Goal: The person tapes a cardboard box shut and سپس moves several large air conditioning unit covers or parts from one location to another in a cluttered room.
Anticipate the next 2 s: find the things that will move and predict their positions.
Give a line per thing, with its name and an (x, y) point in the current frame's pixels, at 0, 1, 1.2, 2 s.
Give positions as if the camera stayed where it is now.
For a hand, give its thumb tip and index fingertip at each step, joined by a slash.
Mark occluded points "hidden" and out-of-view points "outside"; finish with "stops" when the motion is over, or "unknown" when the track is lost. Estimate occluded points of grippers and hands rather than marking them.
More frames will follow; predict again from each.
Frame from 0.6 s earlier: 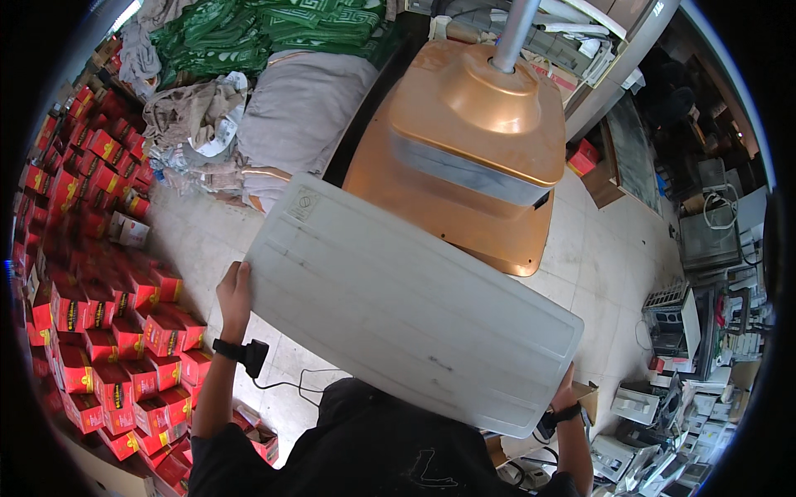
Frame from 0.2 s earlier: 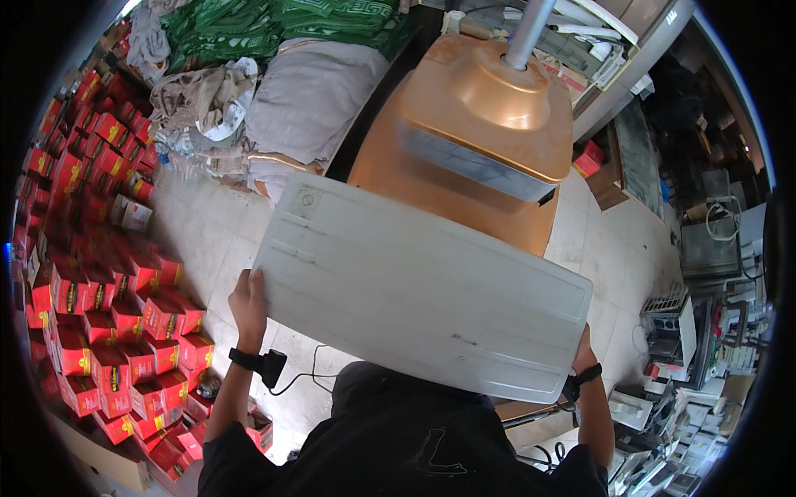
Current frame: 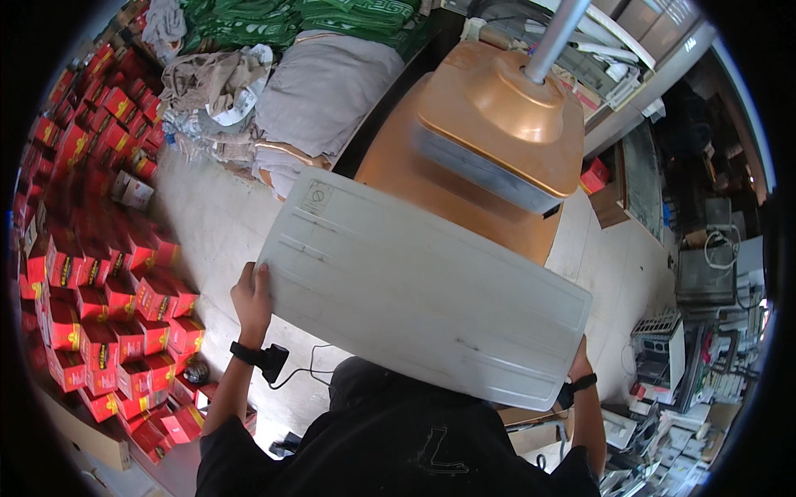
white air conditioner outdoor unit: (420, 288) (398, 319) (400, 323) (362, 369)
left hand: (260, 266)/(258, 269) (271, 236)/(278, 231) (263, 235)/(268, 229) (289, 352)/(295, 348)
right hand: (574, 326)/(554, 325) (591, 305)/(575, 305) (585, 296)/(569, 296) (541, 372)/(552, 379)

